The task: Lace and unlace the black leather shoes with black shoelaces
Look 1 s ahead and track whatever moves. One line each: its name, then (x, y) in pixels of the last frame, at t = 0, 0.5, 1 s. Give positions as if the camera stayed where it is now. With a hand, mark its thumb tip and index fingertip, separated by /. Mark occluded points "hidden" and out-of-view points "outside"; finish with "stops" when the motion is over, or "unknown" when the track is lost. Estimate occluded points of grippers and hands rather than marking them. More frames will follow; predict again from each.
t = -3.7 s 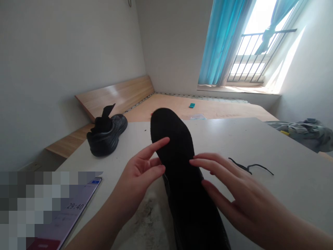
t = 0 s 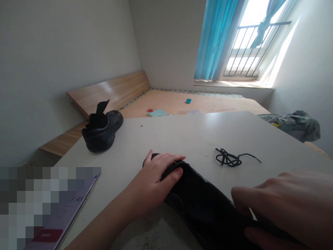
black leather shoe: (195, 208) (193, 210) (187, 204)
left hand: (180, 168)/(186, 160) (174, 161)/(186, 159) (175, 163)/(186, 160)

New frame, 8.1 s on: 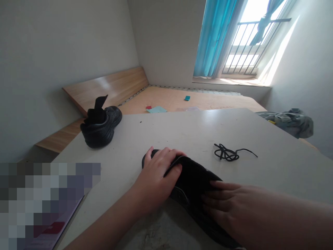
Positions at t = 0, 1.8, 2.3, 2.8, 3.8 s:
right hand: (216, 249)/(204, 216) (222, 224)/(227, 235) (193, 226)/(186, 199) (204, 231)/(195, 207) unknown

